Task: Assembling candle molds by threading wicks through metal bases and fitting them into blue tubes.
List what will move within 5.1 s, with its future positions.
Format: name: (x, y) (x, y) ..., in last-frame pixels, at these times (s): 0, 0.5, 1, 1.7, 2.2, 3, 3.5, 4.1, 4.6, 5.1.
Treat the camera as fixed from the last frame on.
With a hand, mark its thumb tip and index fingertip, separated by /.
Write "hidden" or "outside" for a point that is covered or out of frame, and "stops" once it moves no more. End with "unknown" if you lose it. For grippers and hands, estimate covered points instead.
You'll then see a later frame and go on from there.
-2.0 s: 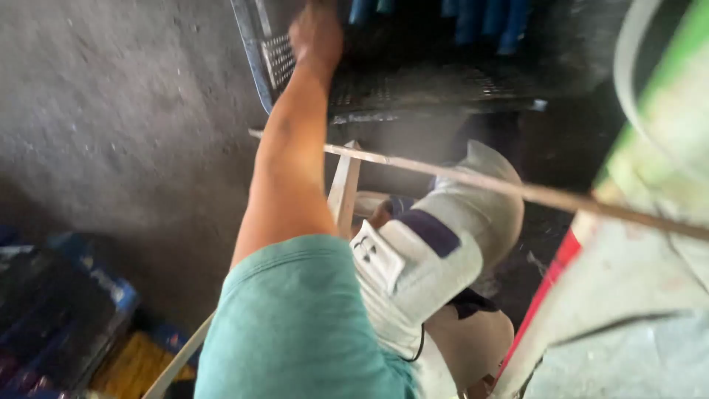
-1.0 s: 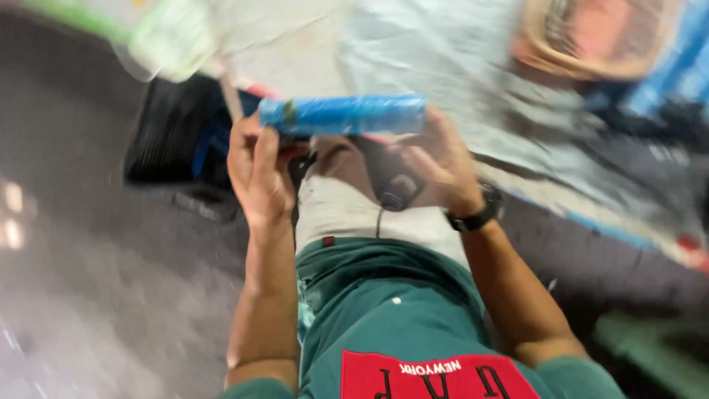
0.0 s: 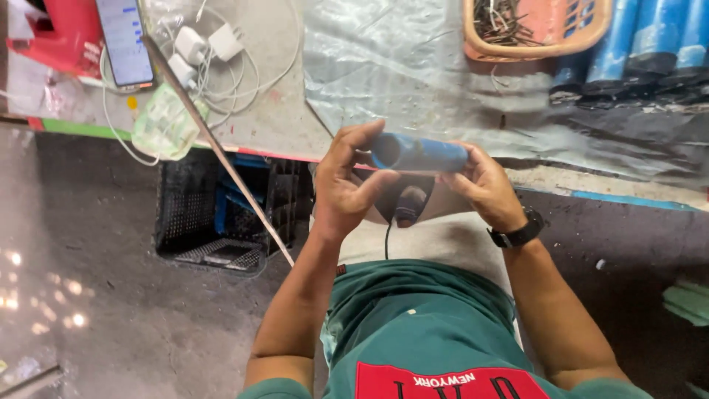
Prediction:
blue tube mold: (419, 153) (433, 153) (426, 158) (388, 93) (394, 93) stops
round metal base with wick: hidden hidden hidden hidden hidden hidden hidden outside (355, 202) (398, 195)
left hand: (398, 175)/(377, 122) (382, 171)/(366, 129) (383, 172)/(377, 141) (397, 102)/(387, 57) (411, 116)/(389, 56) outside unknown
right hand: (448, 174)/(449, 139) (487, 170)/(497, 137) (486, 172)/(501, 133) (507, 175)/(511, 149) (533, 172)/(535, 151) (561, 137)/(566, 129) (581, 138)/(585, 124) (521, 180)/(527, 160) (368, 205)/(357, 189) (401, 197)/(406, 192)

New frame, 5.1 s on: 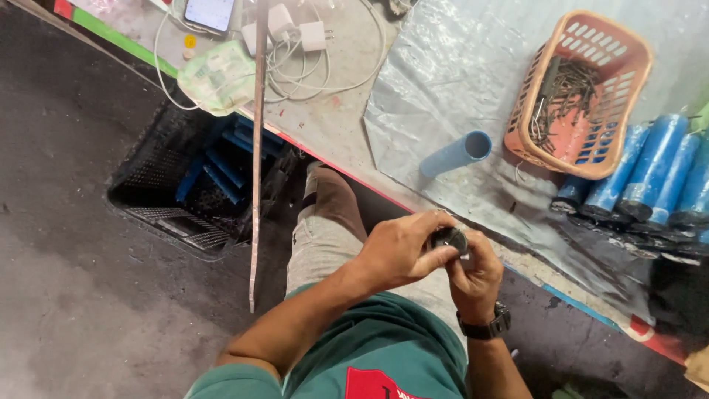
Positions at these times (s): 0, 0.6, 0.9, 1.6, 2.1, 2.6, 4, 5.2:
round metal base with wick: (449, 243) (460, 243) (457, 247) (464, 167) (469, 144) (532, 119) (478, 131) (481, 140)
left hand: (454, 252)/(452, 225) (460, 271)/(471, 220) (458, 270)/(472, 226) (483, 195)/(481, 158) (497, 178)/(492, 144) (604, 175)/(525, 161) (503, 163)/(502, 110) (507, 172)/(500, 115)
right hand: (447, 245)/(450, 242) (456, 245)/(452, 243) (453, 249)/(451, 245) (448, 263)/(445, 267) (448, 258)/(445, 261) (537, 138)/(540, 145) (459, 177)/(479, 167) (484, 161)/(491, 155)

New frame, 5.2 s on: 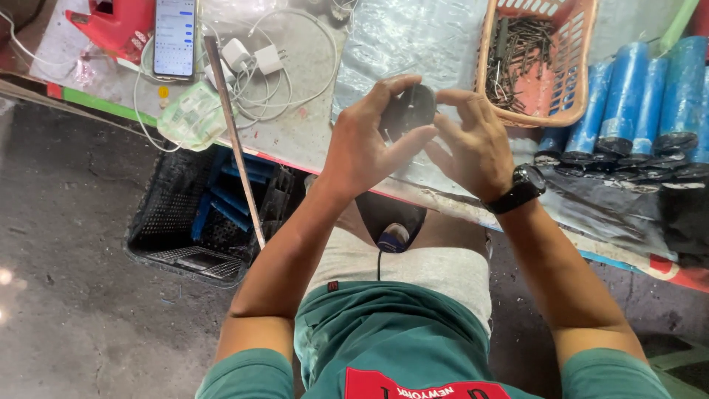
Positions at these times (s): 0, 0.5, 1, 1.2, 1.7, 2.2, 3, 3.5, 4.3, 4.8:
blue tube mold: (428, 129) (428, 129) (428, 129) (428, 129) (428, 129) (418, 137) (438, 137) (435, 140) (426, 126) (412, 97)
round metal base with wick: (411, 110) (417, 109) (401, 109) (396, 107) (400, 101) (400, 109) (415, 127) (435, 126) (424, 117) (419, 105)
left hand: (433, 131)/(414, 82) (437, 127)/(421, 82) (426, 128)/(405, 83) (420, 123)/(398, 80) (426, 119)/(400, 73) (422, 128)/(400, 82) (434, 148)/(418, 99) (441, 148)/(439, 106) (433, 137)/(431, 97) (426, 125)/(425, 87)
right hand: (427, 129)/(429, 121) (437, 128)/(433, 115) (426, 150)/(431, 133) (417, 152)/(416, 128) (427, 127)/(429, 129) (426, 140)/(430, 142) (435, 149)/(434, 137) (433, 146)/(460, 95) (417, 133)/(431, 103) (418, 122)/(424, 101)

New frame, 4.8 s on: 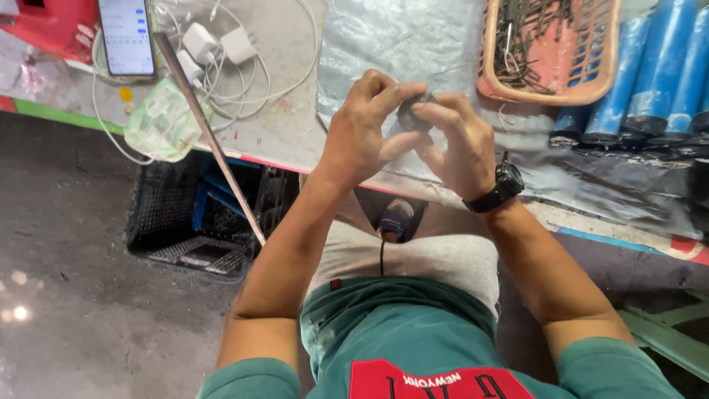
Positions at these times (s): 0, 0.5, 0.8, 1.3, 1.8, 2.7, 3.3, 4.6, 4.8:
blue tube mold: (405, 131) (405, 142) (414, 150) (533, 139) (548, 166) (510, 173) (606, 169) (479, 209) (477, 252)
round metal base with wick: (417, 112) (418, 118) (423, 119) (593, 101) (596, 121) (642, 128) (676, 132) hidden hidden
left hand: (426, 135)/(423, 90) (433, 137)/(426, 93) (435, 139)/(428, 92) (410, 189)/(406, 153) (487, 222)/(499, 225) (514, 182)/(508, 195) (522, 225)/(537, 223) (481, 196)/(469, 211) (453, 190)/(444, 208)
right hand: (416, 128)/(422, 109) (422, 131)/(426, 109) (420, 130)/(431, 114) (589, 120)/(565, 102) (603, 133)/(586, 113) (531, 155)/(517, 147) (680, 150)/(646, 130) (475, 188)/(453, 187) (483, 187)/(480, 167)

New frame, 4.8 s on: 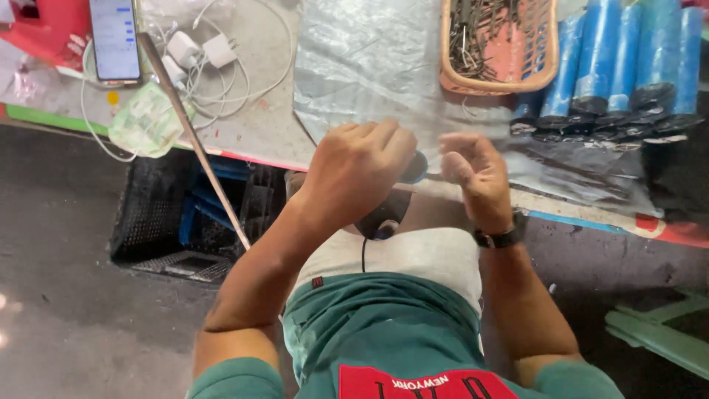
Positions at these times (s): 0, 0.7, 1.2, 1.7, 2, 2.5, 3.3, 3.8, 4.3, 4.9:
blue tube mold: (413, 167) (480, 143) (555, 129) (559, 138) (504, 127) (433, 140) (417, 138) (421, 143) (423, 142) (421, 134)
round metal base with wick: hidden hidden (542, 96) (541, 111) (478, 117) hidden hidden hidden hidden hidden
thin metal pin: hidden hidden hidden (531, 18) (500, 75) hidden hidden hidden hidden hidden
left hand: (404, 138)/(397, 156) (485, 115)/(485, 109) (503, 33)/(504, 37) (525, 12)/(526, 11) (503, 60)/(501, 56) (429, 132)/(425, 137) (391, 135)/(393, 143) (390, 130)/(392, 148) (395, 131)/(397, 147) (397, 130)/(397, 144)
right hand: (444, 156)/(441, 140) (498, 136)/(491, 134) (585, 158)/(579, 153) (590, 157)/(585, 152) (538, 119)/(533, 128) (458, 122)/(454, 127) (428, 125)/(433, 135) (432, 130)/(437, 138) (431, 130)/(436, 138) (426, 127)/(423, 136)

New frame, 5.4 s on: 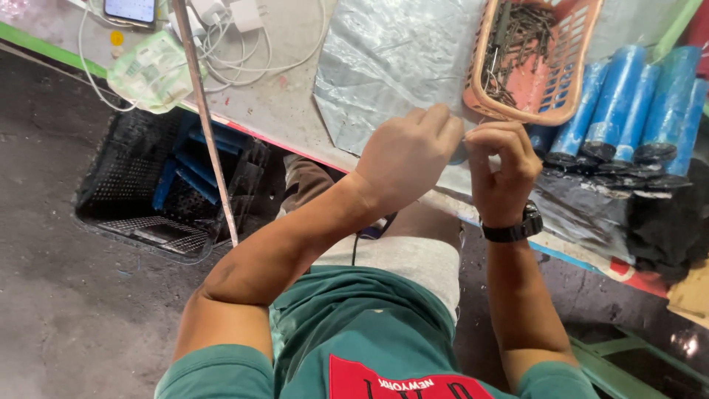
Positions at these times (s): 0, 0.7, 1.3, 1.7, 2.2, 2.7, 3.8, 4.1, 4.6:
blue tube mold: (458, 151) (465, 149) (463, 161) (465, 164) (463, 172) (465, 160) (471, 141) (470, 149) (474, 147)
left hand: (440, 130)/(440, 143) (441, 129)/(443, 148) (448, 137)/(446, 153) (454, 142)/(448, 157) (450, 148)/(448, 159) (460, 136)/(451, 144) (462, 130)/(455, 133) (466, 143)/(442, 172) (460, 141)/(454, 162)
right hand: (471, 130)/(469, 141) (482, 146)/(476, 155) (487, 154)/(481, 162) (487, 154)/(484, 164) (483, 155)/(477, 163) (484, 136)/(479, 145) (486, 140)/(481, 146) (487, 143)/(486, 149) (489, 143)/(489, 151)

